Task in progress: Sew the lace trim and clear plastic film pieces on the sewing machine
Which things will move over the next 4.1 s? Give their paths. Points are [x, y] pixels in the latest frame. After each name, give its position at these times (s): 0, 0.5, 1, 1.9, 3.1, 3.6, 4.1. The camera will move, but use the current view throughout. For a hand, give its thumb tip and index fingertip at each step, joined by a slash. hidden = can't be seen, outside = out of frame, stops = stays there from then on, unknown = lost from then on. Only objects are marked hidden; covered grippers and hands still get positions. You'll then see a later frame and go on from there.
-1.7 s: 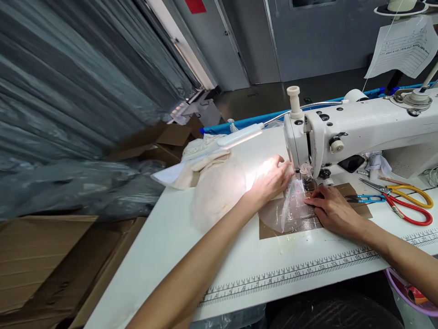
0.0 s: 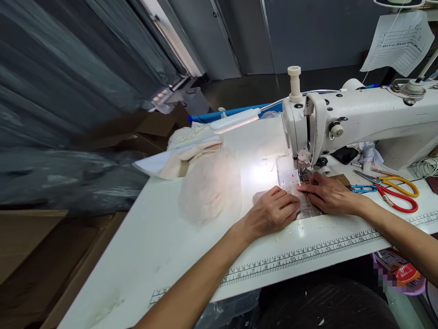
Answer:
left hand: [299, 207]/[298, 209] [301, 209]/[302, 210] [301, 208]/[300, 207] [301, 207]/[301, 208] [302, 208]/[303, 208] [302, 217]/[298, 192] [299, 212]/[298, 192]
right hand: [308, 195]/[295, 189] [316, 190]/[300, 184] [308, 192]/[297, 185] [313, 197]/[299, 196] [321, 199]/[303, 196] [318, 205]/[302, 203] [317, 205]/[302, 204]

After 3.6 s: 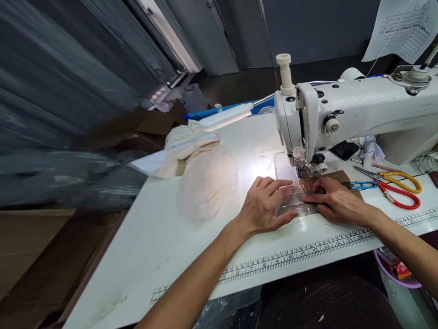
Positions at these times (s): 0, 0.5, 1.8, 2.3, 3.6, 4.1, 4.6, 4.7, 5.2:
sheer translucent fabric piece: [292, 195] [293, 194] [293, 189] [293, 188] [295, 186] [295, 185] [293, 182] [292, 182] [290, 175]
left hand: [299, 216]/[295, 190] [296, 210]/[295, 189] [294, 191]/[294, 175] [293, 190]/[295, 175] [297, 206]/[297, 200] [295, 207]/[300, 199] [294, 206]/[297, 199] [294, 206]/[297, 198] [294, 203]/[298, 190]
right hand: [316, 202]/[300, 201] [316, 203]/[300, 201] [311, 193]/[298, 189] [310, 193]/[298, 188] [313, 193]/[299, 187] [311, 190]/[298, 187] [311, 191]/[298, 186] [311, 191]/[297, 186] [308, 188]/[299, 182]

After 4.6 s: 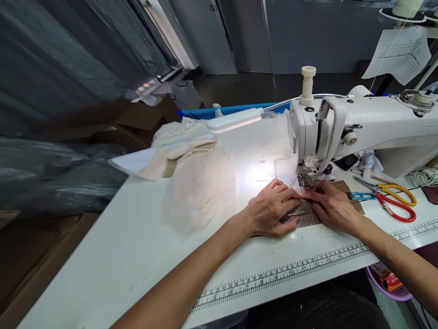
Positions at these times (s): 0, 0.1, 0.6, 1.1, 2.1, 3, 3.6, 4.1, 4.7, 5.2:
sheer translucent fabric piece: [296, 190] [295, 190] [292, 182] [289, 174] [283, 171] [281, 167] [280, 165] [281, 158] [283, 168] [276, 193]
left hand: [297, 215]/[300, 208] [297, 215]/[299, 207] [297, 212]/[301, 198] [297, 208]/[298, 193] [300, 205]/[297, 184] [301, 200]/[294, 178] [301, 201]/[290, 172] [277, 145]/[279, 147] [274, 155]/[273, 158] [283, 179]/[286, 178]
right hand: [313, 200]/[299, 195] [314, 200]/[299, 194] [310, 197]/[300, 189] [310, 197]/[299, 189] [318, 185]/[316, 182] [321, 184]/[318, 188] [317, 190]/[311, 190] [317, 193]/[309, 189] stops

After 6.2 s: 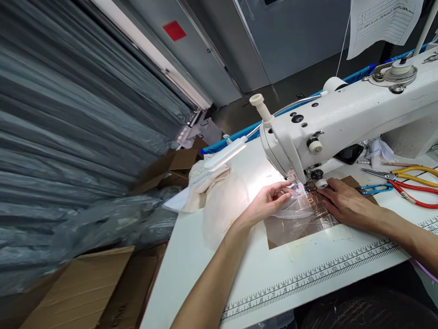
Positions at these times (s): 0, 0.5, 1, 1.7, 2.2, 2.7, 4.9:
sheer translucent fabric piece: [293, 203] [292, 200] [290, 193] [287, 214] [288, 221] [290, 226] [304, 235]
blue thread snips: [374, 189] [374, 189] [374, 189] [330, 203] [306, 195] [306, 209] [363, 183]
left hand: [296, 193]/[294, 187] [287, 190]/[287, 189] [296, 199]/[295, 197] [289, 227]/[297, 226] [294, 237]/[304, 236] [303, 249]/[311, 246] [274, 177]/[278, 176]
right hand: [324, 197]/[317, 199] [323, 196]/[317, 197] [337, 193]/[326, 188] [326, 202]/[333, 207] [301, 194]/[312, 204] [297, 207]/[310, 214] [376, 165]/[366, 160]

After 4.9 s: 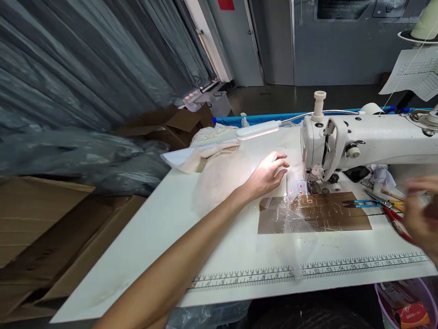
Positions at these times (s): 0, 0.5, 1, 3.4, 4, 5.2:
sheer translucent fabric piece: [296, 233] [298, 225] [302, 224] [293, 217] [299, 211] [301, 207]
left hand: [285, 169]/[288, 170] [298, 198]/[302, 192] [304, 194]/[302, 189] [297, 175]/[295, 180] [304, 200]/[307, 191] [309, 207]/[310, 201]
right hand: [386, 188]/[377, 182] [306, 208]/[302, 203] [317, 205]/[309, 198] [311, 232]/[300, 222] [319, 237]/[308, 221] [321, 194]/[324, 199]

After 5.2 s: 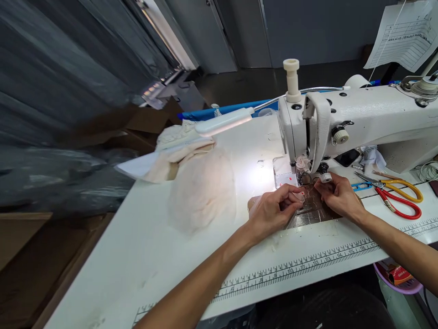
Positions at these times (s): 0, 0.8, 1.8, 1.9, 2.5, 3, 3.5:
sheer translucent fabric piece: [293, 201] [284, 206] [296, 216] [297, 217] [291, 206] [289, 207] [293, 202]
left hand: [301, 201]/[301, 194] [305, 223]/[294, 222] [309, 208]/[311, 204] [309, 204]/[308, 205] [288, 186]/[286, 181] [299, 215]/[301, 205] [295, 206]/[295, 210]
right hand: [312, 185]/[316, 189] [307, 199]/[311, 204] [324, 205]/[321, 202] [318, 210]/[317, 200] [313, 201]/[316, 206] [310, 200]/[311, 202] [303, 204]/[299, 206]

